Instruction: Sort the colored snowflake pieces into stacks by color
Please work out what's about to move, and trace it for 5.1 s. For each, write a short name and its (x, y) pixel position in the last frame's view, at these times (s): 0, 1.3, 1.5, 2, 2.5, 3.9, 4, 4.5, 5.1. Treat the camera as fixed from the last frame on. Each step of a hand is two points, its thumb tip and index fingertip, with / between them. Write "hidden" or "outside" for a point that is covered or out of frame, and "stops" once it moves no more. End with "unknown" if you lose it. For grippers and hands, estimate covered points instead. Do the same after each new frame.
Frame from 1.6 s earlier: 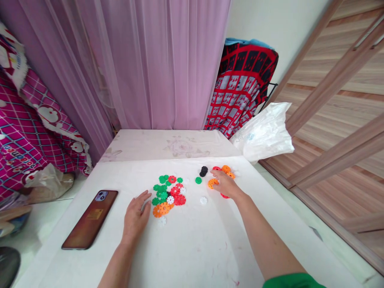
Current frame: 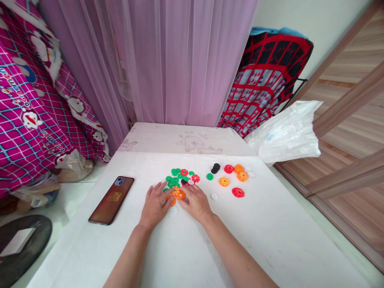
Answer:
orange snowflake piece: (179, 194) (176, 191) (176, 191) (174, 191) (183, 187) (169, 200) (168, 199) (217, 180) hidden
orange snowflake piece: (172, 201) (172, 201) (172, 201) (172, 201) (172, 201) (168, 203) (168, 202) (218, 181) hidden
left hand: (171, 198)/(173, 190) (158, 191)/(163, 188) (156, 190)/(161, 188) (157, 190)/(162, 187) (158, 190)/(161, 187) (154, 189)/(159, 185) (154, 189)/(159, 185) (173, 205)/(166, 182) (173, 206)/(167, 184)
right hand: (181, 200)/(178, 191) (198, 190)/(195, 188) (181, 194)/(178, 192) (176, 195)/(177, 190) (185, 191)/(186, 187) (168, 205)/(172, 199) (169, 204)/(172, 197) (215, 183)/(218, 175) (224, 183)/(223, 172)

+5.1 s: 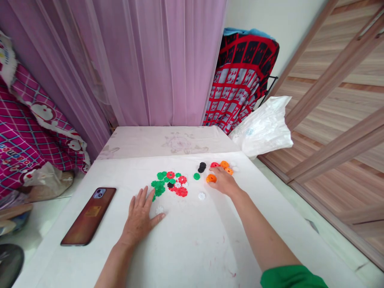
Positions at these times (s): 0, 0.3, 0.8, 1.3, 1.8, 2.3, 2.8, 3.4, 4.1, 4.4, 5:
stack of orange snowflake pieces: (211, 178) (209, 179) (213, 177) (238, 181) (237, 181) (237, 182) (235, 179) stops
left hand: (161, 213)/(154, 191) (160, 213)/(154, 191) (160, 211)/(154, 191) (158, 210)/(153, 191) (158, 210)/(153, 191) (157, 210)/(153, 191) (157, 209)/(153, 191) (157, 210)/(153, 191) (157, 210)/(153, 191) (157, 208)/(153, 190) (148, 214)/(145, 203)
right hand: (211, 182)/(210, 171) (212, 183)/(206, 178) (215, 184)/(210, 179) (239, 187)/(234, 181) (236, 188)/(233, 176) (238, 187)/(238, 187) (235, 185)/(236, 186) (235, 185)/(235, 186) (238, 187)/(233, 186) (237, 193)/(232, 190) (232, 204)/(227, 202)

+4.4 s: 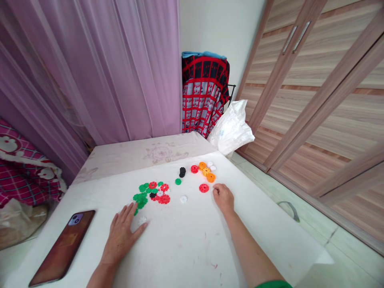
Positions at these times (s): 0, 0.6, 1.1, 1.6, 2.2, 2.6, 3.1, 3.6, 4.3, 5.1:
stack of red snowflake pieces: (204, 188) (204, 188) (204, 188) (200, 188) (191, 187) stops
white snowflake piece: hidden hidden hidden hidden hidden (172, 192) (180, 188) (185, 198) (183, 201) hidden
left hand: (142, 222)/(137, 204) (133, 230)/(129, 219) (137, 229)/(130, 216) (136, 232)/(130, 218) (131, 210)/(132, 206) (123, 205)/(125, 200) stops
right hand: (217, 190)/(213, 188) (213, 202)/(209, 200) (206, 197)/(210, 186) (200, 190)/(200, 183) (192, 189)/(189, 186) (170, 193)/(170, 193) (181, 191)/(181, 187) (188, 200)/(186, 198) (185, 203)/(180, 200) (166, 191)/(164, 187)

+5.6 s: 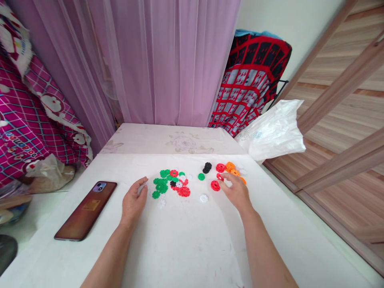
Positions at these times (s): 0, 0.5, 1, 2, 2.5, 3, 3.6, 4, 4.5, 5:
red snowflake piece: (220, 177) (216, 184) hidden hidden hidden hidden hidden hidden hidden hidden
white snowflake piece: (189, 178) (189, 178) (189, 178) (189, 178) (189, 178) (189, 178) (189, 177) (207, 192) (204, 196) (203, 197)
right hand: (219, 181)/(219, 177) (217, 187)/(215, 184) (214, 189)/(209, 183) (224, 193)/(216, 183) (223, 189)/(217, 184) (216, 181)/(209, 176) (191, 179)/(188, 175) (208, 196)/(205, 190) (208, 200)/(203, 194) (208, 201)/(199, 195)

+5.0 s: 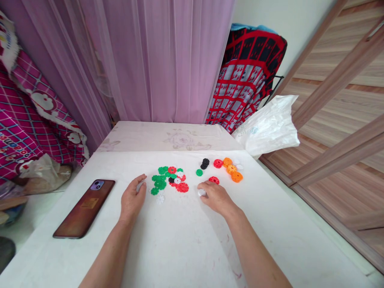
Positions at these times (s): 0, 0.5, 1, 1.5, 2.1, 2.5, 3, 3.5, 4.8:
white snowflake piece: (180, 174) (180, 174) (180, 174) (204, 187) (202, 192) hidden hidden hidden hidden
white snowflake piece: (178, 181) (178, 181) (178, 181) (178, 181) (178, 181) (178, 181) (185, 179) (202, 192) hidden
left hand: (144, 183)/(145, 177) (126, 182)/(131, 176) (125, 194)/(132, 181) (127, 189)/(134, 177) stops
right hand: (206, 196)/(198, 191) (186, 176)/(178, 172) (181, 177)/(178, 172) (205, 190)/(204, 187) (203, 194)/(203, 192) (188, 184)/(186, 181) (186, 182)/(184, 176) (206, 194)/(202, 190) (174, 182)/(173, 182)

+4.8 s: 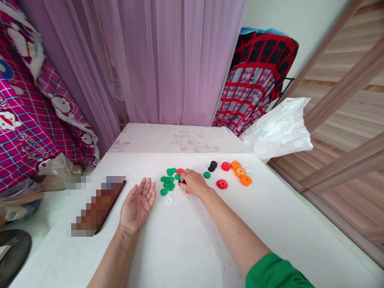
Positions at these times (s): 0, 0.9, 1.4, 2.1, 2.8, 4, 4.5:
black snowflake piece: (182, 180) (186, 182) (192, 173) (214, 162) stops
red snowflake piece: (194, 190) (194, 190) (194, 190) (194, 190) (195, 190) (206, 184) (227, 181)
right hand: (182, 184)/(181, 183) (187, 187)/(184, 182) (194, 176)/(193, 172) (216, 164)/(216, 162) (198, 191)/(199, 188) (206, 189)/(204, 181) (225, 184)/(224, 182)

